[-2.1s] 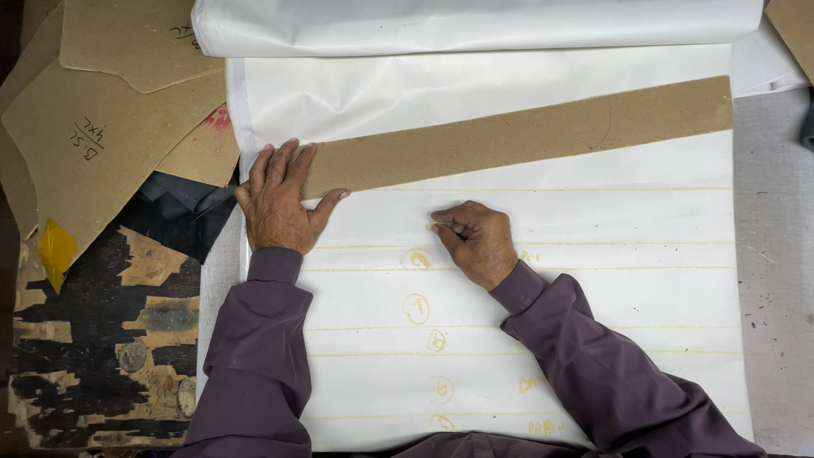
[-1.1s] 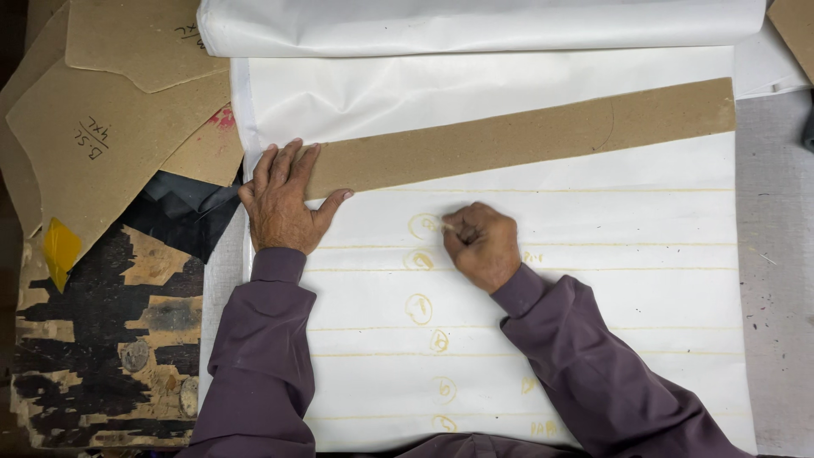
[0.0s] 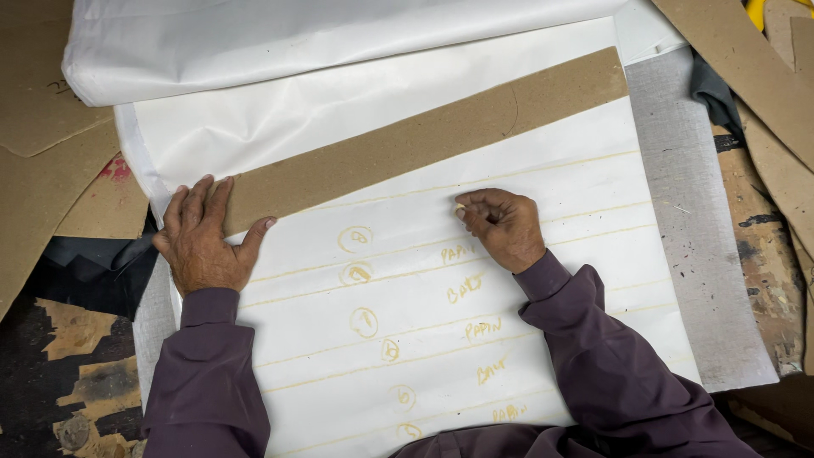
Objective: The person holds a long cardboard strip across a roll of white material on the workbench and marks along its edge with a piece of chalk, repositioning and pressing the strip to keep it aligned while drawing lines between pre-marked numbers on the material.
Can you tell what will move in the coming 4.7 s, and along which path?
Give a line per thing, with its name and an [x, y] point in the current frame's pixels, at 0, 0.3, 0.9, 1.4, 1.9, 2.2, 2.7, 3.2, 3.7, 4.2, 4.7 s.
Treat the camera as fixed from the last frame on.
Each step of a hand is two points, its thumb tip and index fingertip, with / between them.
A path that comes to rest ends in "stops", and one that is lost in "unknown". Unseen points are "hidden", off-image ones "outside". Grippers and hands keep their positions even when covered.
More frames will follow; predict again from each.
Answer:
small piece of yellow chalk: [459, 207] [445, 213] [447, 224] [459, 206] [465, 205] [479, 206] [572, 174] hidden hidden hidden hidden
roll of white material: [404, 201] [404, 201] [404, 201] [404, 201] [404, 201] [404, 201] [404, 201] [404, 202] [405, 202] [408, 232] [404, 269]
left hand: [275, 223]/[230, 183] [274, 224]/[229, 183] [274, 223]/[229, 183] [274, 224]/[228, 184] [273, 223]/[227, 184] [273, 225]/[227, 186] [266, 225]/[216, 185] [229, 353]/[169, 352] [223, 331]/[197, 341] [211, 369]/[208, 368] [230, 423]/[181, 423]
right hand: [460, 214]/[458, 205] [445, 220]/[445, 209] [452, 227]/[452, 217] [461, 213]/[461, 205] [467, 211]/[467, 202] [479, 210]/[478, 201] [573, 177]/[574, 165] [678, 275]/[686, 283] [651, 280]/[651, 284] [662, 308]/[664, 318] [673, 371]/[683, 380]

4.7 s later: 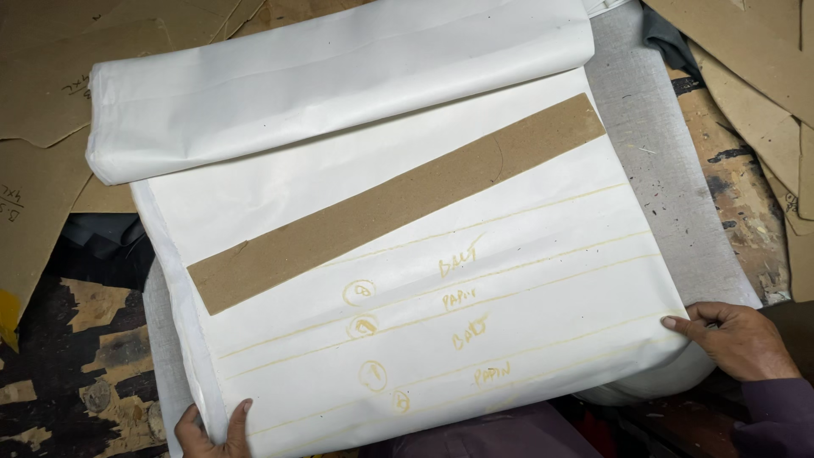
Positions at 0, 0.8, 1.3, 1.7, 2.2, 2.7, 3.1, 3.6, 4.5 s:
long brown cardboard strip: [413, 195] [415, 207] [408, 220] [405, 221] [412, 208] [422, 197] [427, 199] stops
roll of white material: [388, 235] [379, 181] stops
left hand: [241, 395]/[196, 397] [261, 302]/[216, 271] [241, 294]/[205, 274] [236, 299]/[203, 284] [244, 288]/[216, 265] [239, 277]/[215, 256] [244, 278]/[221, 257] stops
right hand: [670, 324]/[683, 334] [585, 158]/[598, 137] [602, 191]/[606, 177] [609, 185]/[612, 175] [610, 181]/[610, 171] [609, 180]/[606, 169] [607, 182]/[607, 171] stops

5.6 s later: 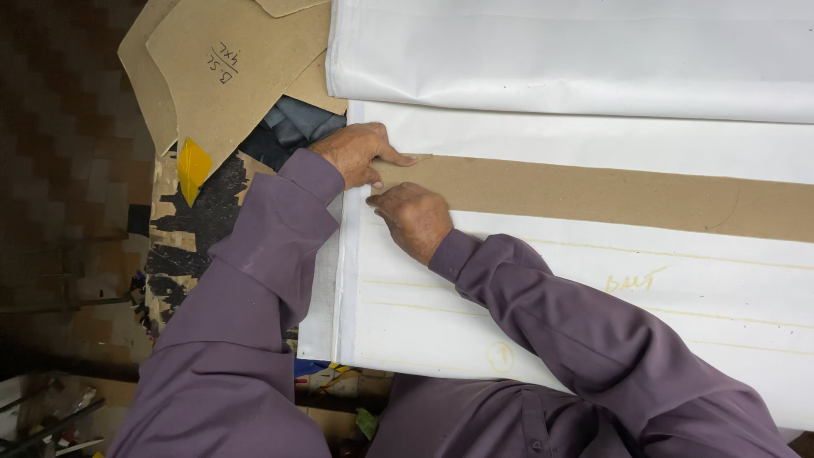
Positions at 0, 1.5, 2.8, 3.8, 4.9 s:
long brown cardboard strip: [623, 197] [602, 198] stops
small piece of yellow chalk: [373, 205] outside [520, 229] [527, 232] [588, 243]
left hand: [378, 188]/[414, 166] [363, 191]/[393, 172] [467, 201]/[471, 180] [449, 202]/[468, 169] [437, 179]/[414, 122]
right hand: [379, 213]/[369, 203] outside [523, 233]/[517, 225] [533, 235]/[528, 227] [587, 246]/[592, 239]

